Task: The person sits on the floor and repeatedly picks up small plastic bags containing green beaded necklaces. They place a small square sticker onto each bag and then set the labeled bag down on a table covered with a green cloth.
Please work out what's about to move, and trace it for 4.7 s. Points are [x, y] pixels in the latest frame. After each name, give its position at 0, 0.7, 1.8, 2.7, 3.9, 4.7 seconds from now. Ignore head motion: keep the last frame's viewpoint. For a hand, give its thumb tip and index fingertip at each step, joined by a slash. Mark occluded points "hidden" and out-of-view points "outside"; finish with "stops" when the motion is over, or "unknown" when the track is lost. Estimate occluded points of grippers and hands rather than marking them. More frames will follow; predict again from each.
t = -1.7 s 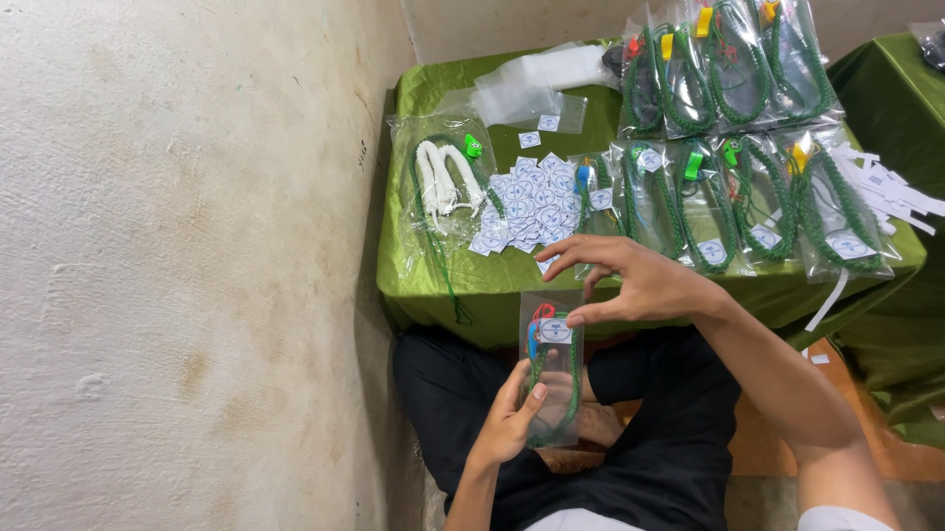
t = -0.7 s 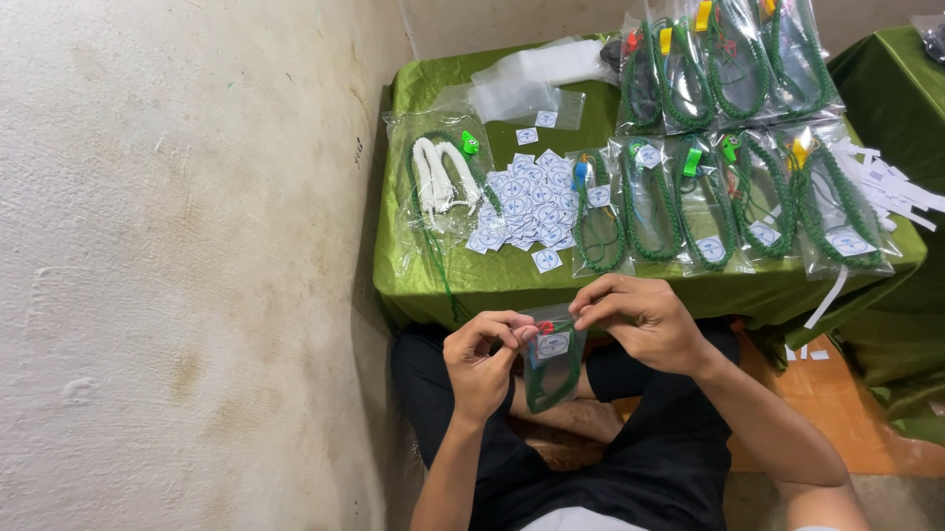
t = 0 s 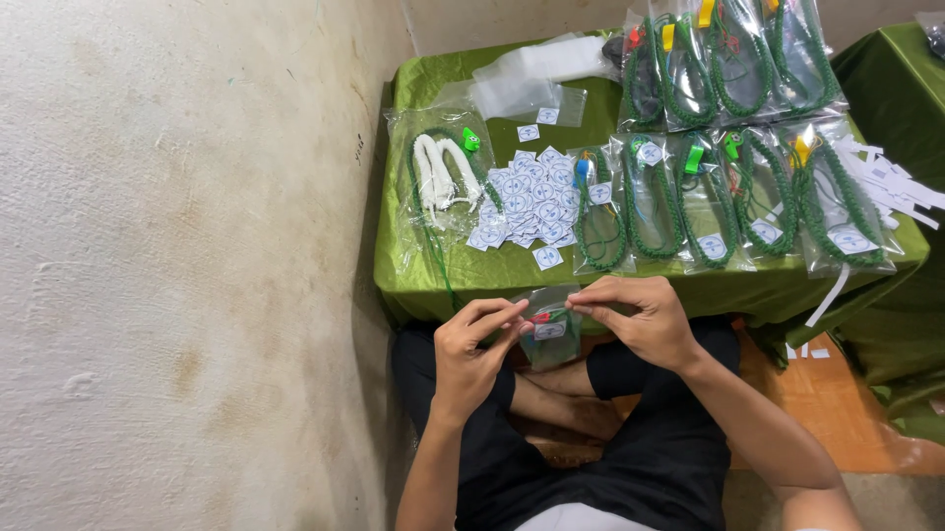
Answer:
clear bag with green cord and blue whistle: [551, 330] [536, 315] [541, 330] [662, 356] [764, 215] [765, 211]
left hand: [529, 320]/[528, 302] [523, 313]/[523, 294] [527, 312]/[523, 315] [542, 313]/[558, 313] [513, 352]/[528, 360] [513, 349]/[530, 357]
right hand: [581, 307]/[575, 302] [576, 304]/[569, 298] [579, 300]/[573, 301] [657, 280]/[663, 253] [765, 148]/[775, 135] [625, 119]/[647, 113]

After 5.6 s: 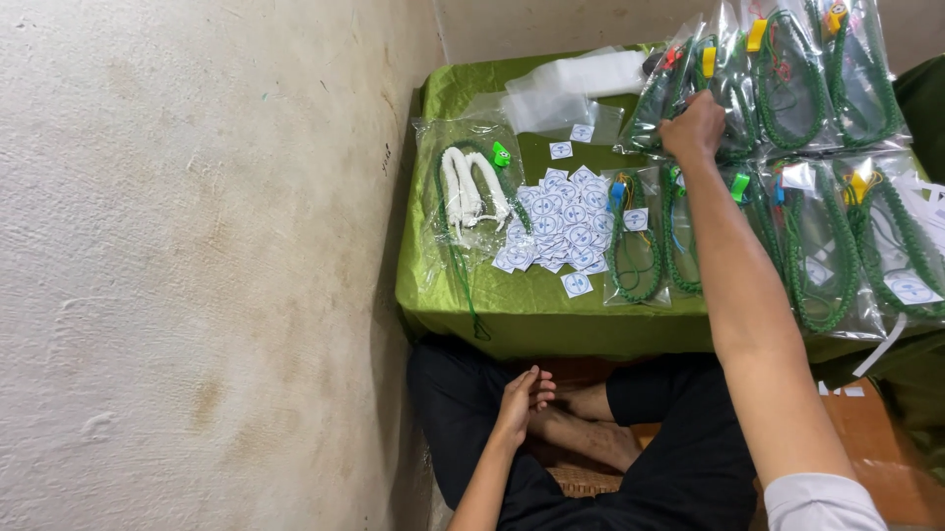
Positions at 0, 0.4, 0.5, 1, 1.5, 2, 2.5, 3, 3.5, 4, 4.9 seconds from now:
clear bag with green cord and orange whistle: [657, 94] [649, 100] [654, 86] [593, 268] [565, 379] [572, 391] [587, 417] [587, 416] [586, 419] [583, 422] [594, 435]
small square white and blue label: hidden hidden hidden hidden hidden hidden hidden hidden [585, 236] [588, 299] [602, 379]
left hand: [534, 367]/[550, 377] [535, 368]/[551, 378] [541, 372]/[555, 379] [542, 359]/[547, 342] [577, 386]/[572, 353] [570, 398]/[578, 393] [593, 430]/[592, 413] [604, 449]/[602, 419] [601, 441]/[598, 413] [598, 436]/[593, 393] [610, 445]/[605, 399]
right hand: [666, 127]/[691, 105] [655, 123]/[660, 110] [650, 123]/[652, 100] [601, 340]/[580, 287] [580, 387]/[588, 388] [587, 381]/[583, 349] [592, 404]/[594, 386] [605, 265]/[600, 258] [582, 237]/[593, 226] [594, 296]/[572, 289] [595, 363]/[590, 355]

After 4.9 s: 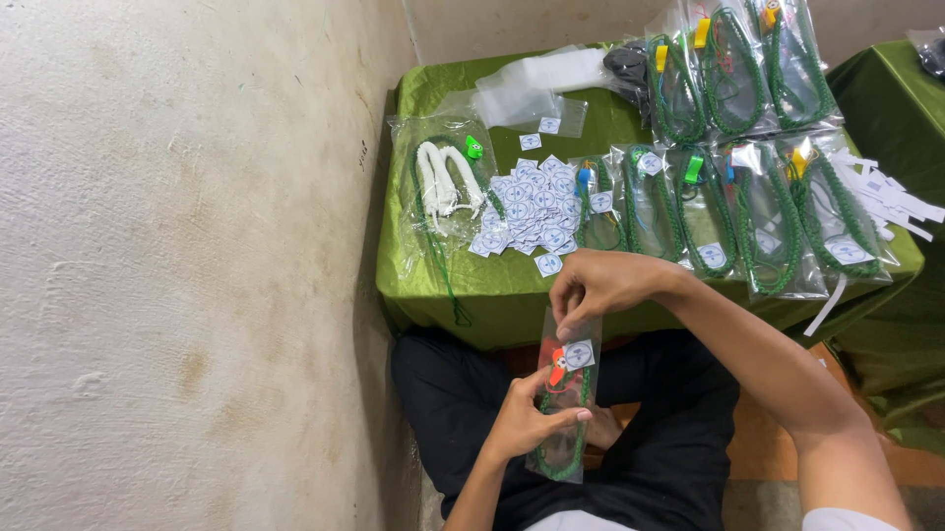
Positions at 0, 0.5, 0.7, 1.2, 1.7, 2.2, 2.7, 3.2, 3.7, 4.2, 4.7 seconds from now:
clear bag with green cord and orange whistle: [564, 395] [543, 373] [546, 371] [554, 337] [552, 343] [562, 347] [550, 340] [550, 338] [551, 353] [558, 388] [654, 343]
small square white and blue label: [577, 355] [550, 335] [551, 340] [554, 342] [556, 345] [565, 350] [555, 343] [557, 341] [555, 343] [560, 342] [636, 268]
left hand: [586, 416]/[580, 375] [558, 381]/[556, 359] [558, 377]/[560, 365] [535, 332]/[533, 327] [537, 337]/[525, 345] [538, 354]/[543, 327] [533, 348]/[539, 325] [526, 348]/[537, 317] [530, 345]/[534, 330] [535, 327]/[541, 337] [590, 277]/[601, 272]
right hand: [568, 338]/[564, 331] [585, 334]/[579, 275] [577, 337]/[575, 327] [579, 328]/[574, 341] [588, 324]/[574, 323] [604, 342]/[583, 323] [595, 338]/[575, 328] [591, 338]/[578, 319] [587, 336]/[579, 325] [592, 323]/[574, 326] [647, 269]/[650, 253]

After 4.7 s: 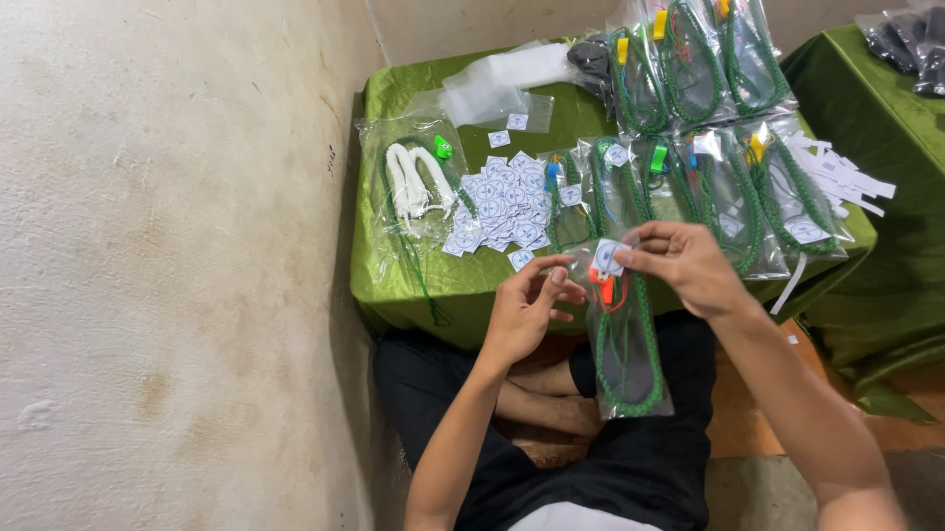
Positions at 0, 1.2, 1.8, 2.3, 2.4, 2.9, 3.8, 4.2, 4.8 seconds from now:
clear bag with green cord and orange whistle: [625, 330] [675, 198] stops
clear bag with green cord and yellow whistle: [638, 80] [638, 80] [627, 69] [624, 74] [624, 72] [579, 49] [514, 336] [536, 378] [520, 379]
small square white and blue label: [610, 257] [651, 142] hidden hidden hidden hidden [657, 143] stops
left hand: [562, 269]/[573, 263] [549, 363]/[561, 374] [553, 366]/[565, 376] [555, 366]/[567, 376] [555, 366]/[566, 376] [557, 369]/[568, 373] [524, 341]/[520, 320] [523, 363]/[537, 349] [552, 400]/[537, 354]
right hand: [619, 257]/[621, 242] [675, 143]/[679, 141] [641, 105]/[662, 104] [651, 101]/[664, 105] [652, 91]/[670, 79] [630, 73]/[635, 53] [552, 371]/[547, 351] [540, 245]/[542, 229] [519, 205]/[509, 180]

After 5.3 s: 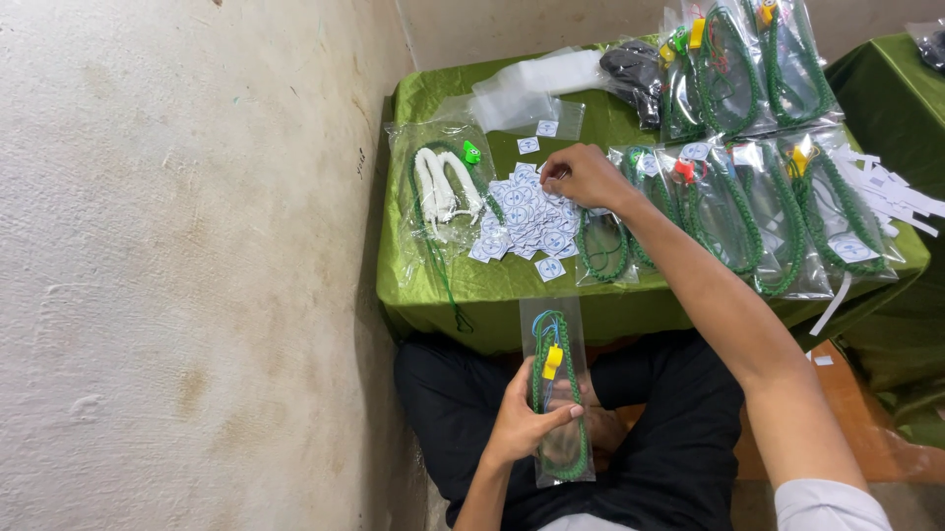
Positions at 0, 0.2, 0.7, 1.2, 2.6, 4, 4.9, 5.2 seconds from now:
clear bag with green cord and yellow whistle: [558, 391] [554, 392] [555, 389] [559, 391] [555, 393] [542, 368] stops
small square white and blue label: [551, 184] [552, 182] [555, 303] [559, 347] hidden hidden hidden hidden
left hand: [579, 413]/[565, 364] [578, 412]/[563, 365] [578, 414]/[562, 360] [579, 414]/[563, 359] [528, 371]/[520, 363] [517, 365]/[522, 343] [519, 370]/[525, 351] [522, 373]/[529, 354]
right hand: [550, 190]/[544, 185] [549, 187]/[543, 178] [561, 295]/[559, 290] [567, 308]/[554, 307] [581, 364]/[574, 363] [585, 354]/[568, 338] [580, 357]/[573, 346] [577, 357]/[571, 342]

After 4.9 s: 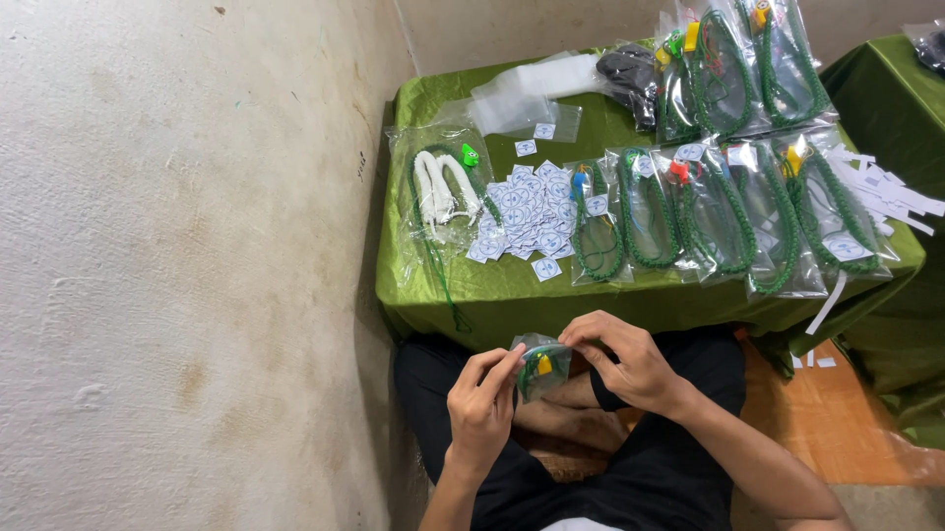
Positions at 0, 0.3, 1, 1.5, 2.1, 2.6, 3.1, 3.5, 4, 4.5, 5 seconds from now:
clear bag with green cord and yellow whistle: [540, 366] [541, 362] [532, 359] [536, 365] [536, 354] [541, 357] [561, 386] [556, 393] [591, 367] [652, 235] [648, 220]
small square white and blue label: hidden hidden hidden hidden hidden hidden [578, 422] [560, 436] [601, 411] [660, 292] [650, 271]
left hand: [517, 366]/[522, 346] [519, 368]/[526, 349] [514, 369]/[521, 352] [513, 367]/[521, 350] [513, 362]/[512, 342] [511, 360]/[515, 346] [521, 356]/[523, 350] [527, 351]/[528, 345] [542, 323]/[545, 307] [555, 332]/[564, 329] [558, 390]/[565, 390]
right hand: [577, 353]/[569, 342] [574, 353]/[568, 338] [565, 359]/[559, 323] [573, 360]/[563, 349] [575, 352]/[567, 336] [571, 346]/[572, 342] [580, 346]/[570, 325] [575, 373]/[561, 347] [594, 326]/[593, 312] [645, 155]/[656, 164] [650, 152]/[674, 164]

